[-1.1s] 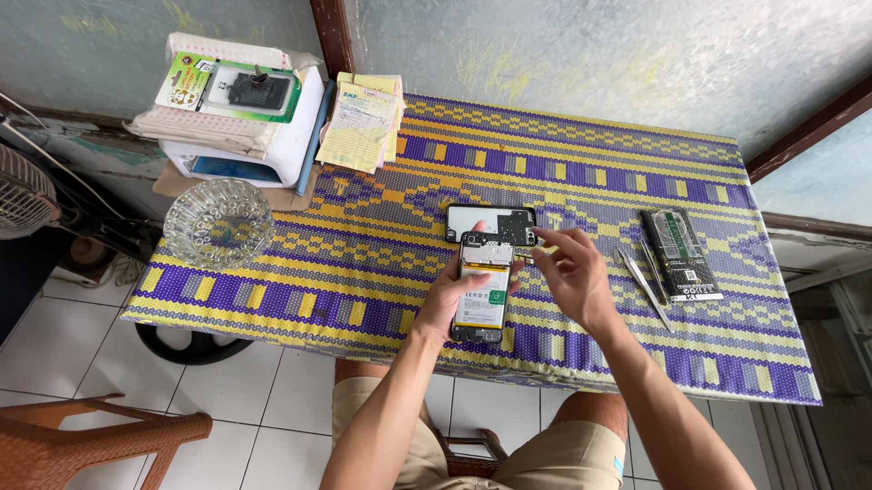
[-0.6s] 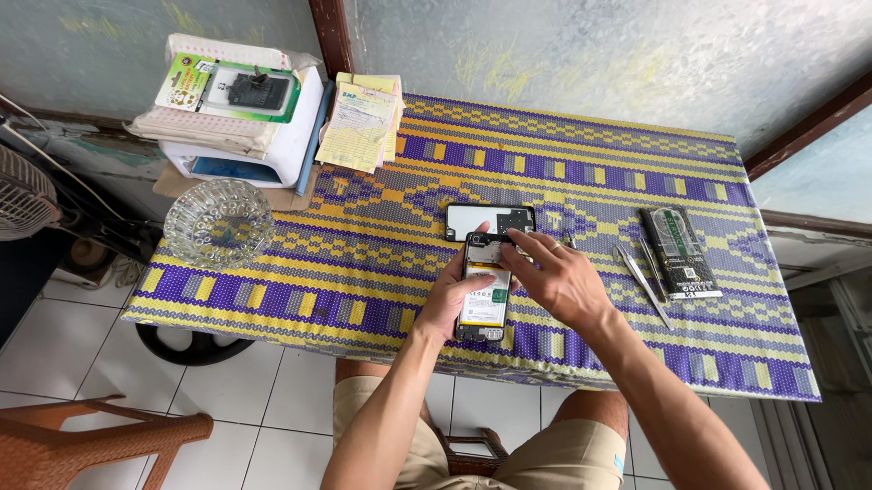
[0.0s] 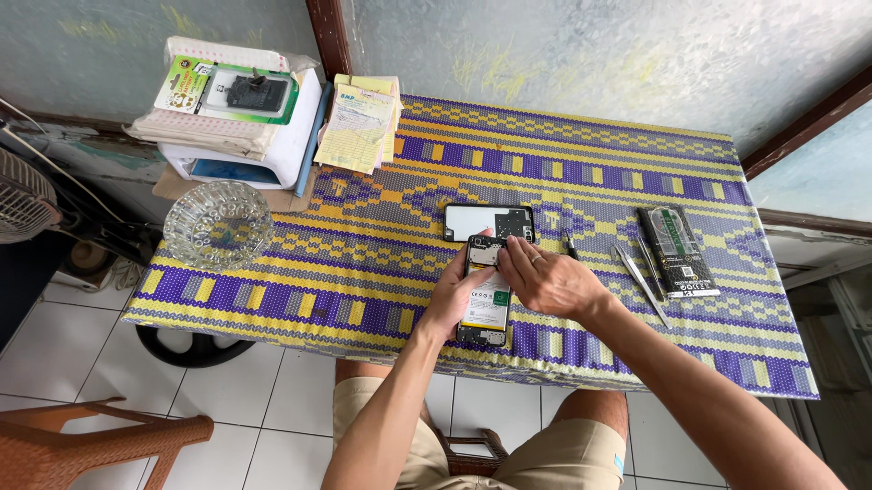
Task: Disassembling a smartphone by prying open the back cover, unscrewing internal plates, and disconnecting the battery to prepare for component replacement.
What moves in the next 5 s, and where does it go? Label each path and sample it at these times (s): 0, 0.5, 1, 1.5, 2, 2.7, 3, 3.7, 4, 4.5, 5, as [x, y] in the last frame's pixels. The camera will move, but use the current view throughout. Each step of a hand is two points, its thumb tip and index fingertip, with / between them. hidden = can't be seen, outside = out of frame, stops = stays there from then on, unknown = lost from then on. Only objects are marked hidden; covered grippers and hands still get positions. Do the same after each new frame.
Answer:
opened smartphone with exposed battery: [486, 293] [485, 293] [486, 293] [483, 292] [485, 289] [486, 291] [485, 293] [464, 272] [494, 269] [493, 276] [488, 259]
black and silver internal cover plate: [486, 252] [486, 250] [532, 214] [551, 262] [550, 259] stops
left hand: [491, 275]/[490, 232] [488, 262]/[494, 232] [500, 265]/[500, 227] [490, 265]/[487, 233] [497, 260]/[498, 233] [479, 256]/[496, 229] [454, 254]/[487, 229] [426, 239]/[453, 216] [406, 253]/[485, 230] [468, 252]/[511, 257] [456, 238]/[510, 249]
right hand: [510, 274]/[504, 257] [504, 273]/[498, 253] [545, 227]/[539, 221] [563, 269]/[569, 257] [542, 262]/[538, 252] [506, 274]/[509, 266] [506, 274]/[509, 269] [489, 307]/[491, 294] [542, 261]/[542, 244] [522, 257]/[517, 249] [475, 276]/[486, 256]

